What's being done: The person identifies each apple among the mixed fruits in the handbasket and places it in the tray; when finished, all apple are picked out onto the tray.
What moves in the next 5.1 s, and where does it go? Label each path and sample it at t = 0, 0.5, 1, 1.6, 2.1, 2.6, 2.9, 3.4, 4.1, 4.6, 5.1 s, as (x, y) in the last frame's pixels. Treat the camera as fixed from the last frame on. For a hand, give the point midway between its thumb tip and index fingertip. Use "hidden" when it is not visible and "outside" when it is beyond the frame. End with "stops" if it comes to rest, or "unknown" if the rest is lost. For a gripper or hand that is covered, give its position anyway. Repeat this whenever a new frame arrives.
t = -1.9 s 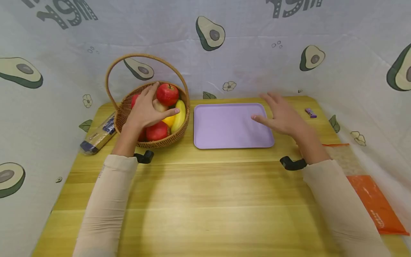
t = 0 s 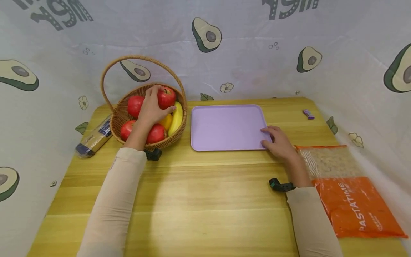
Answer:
red apple: (166, 97) (164, 98) (162, 100) (173, 104) (197, 106) (211, 109) stops
left hand: (174, 97) (171, 96) (171, 96) (180, 101) (204, 103) (217, 106) (216, 106) (218, 107) (218, 113) (216, 115) (195, 111)

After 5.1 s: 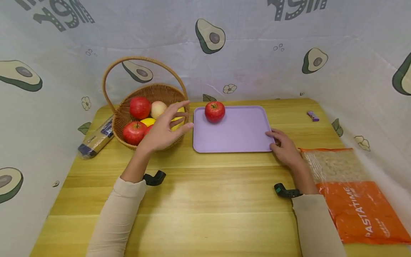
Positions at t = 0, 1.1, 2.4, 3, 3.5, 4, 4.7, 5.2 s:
red apple: (140, 108) (140, 108) (141, 107) (140, 107) (138, 104) (144, 106) (154, 109) (178, 114)
left hand: (198, 113) (156, 105) (152, 105) (150, 107) (148, 100) (151, 101) (163, 103) (186, 111)

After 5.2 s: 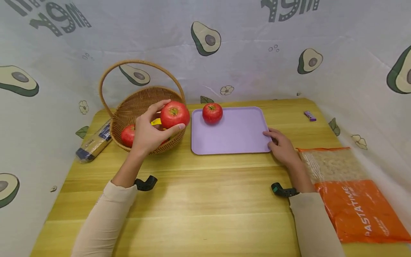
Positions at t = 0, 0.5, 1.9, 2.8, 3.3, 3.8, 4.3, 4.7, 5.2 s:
red apple: (175, 116) (213, 117) (240, 112) stops
left hand: (183, 113) (223, 113) (248, 108) (246, 114) (219, 121) (170, 120) (141, 122) (140, 127) (143, 131)

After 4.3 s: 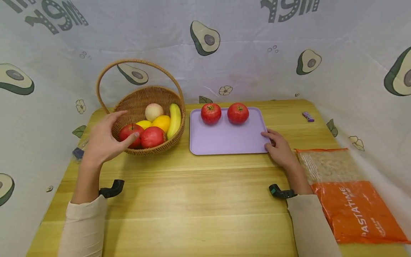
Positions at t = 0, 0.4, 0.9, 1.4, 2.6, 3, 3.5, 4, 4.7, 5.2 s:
red apple: (131, 136) (131, 136) (131, 135) (133, 134) (128, 123) (137, 117) (155, 114) (180, 114) (209, 119) (213, 124)
left hand: (139, 122) (138, 127) (141, 131) (144, 133) (141, 119) (148, 113) (166, 111) (192, 112) (220, 118) (223, 122)

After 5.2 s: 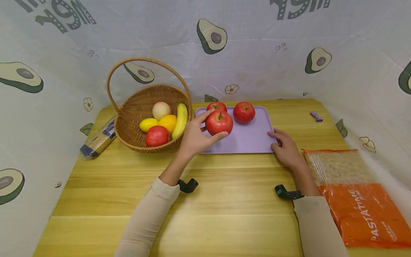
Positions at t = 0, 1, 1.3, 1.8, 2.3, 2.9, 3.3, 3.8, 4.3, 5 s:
red apple: (219, 124) (217, 132) (217, 133) stops
left hand: (229, 122) (226, 130) (226, 132) (225, 131) (222, 131) (195, 124) (167, 119) (163, 120) (165, 123) (169, 125)

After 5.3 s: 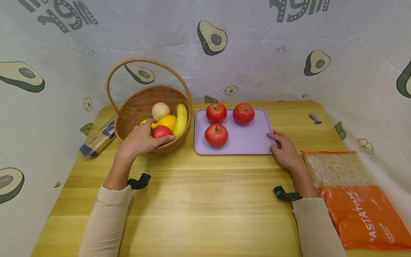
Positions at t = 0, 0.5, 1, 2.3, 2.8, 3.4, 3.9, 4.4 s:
red apple: (161, 134) (159, 130) (156, 126) (190, 117) (217, 120) (238, 127) (249, 134) (248, 134)
left hand: (170, 129) (168, 129) (168, 123) (201, 114) (228, 118) (247, 125) (257, 133) (256, 133)

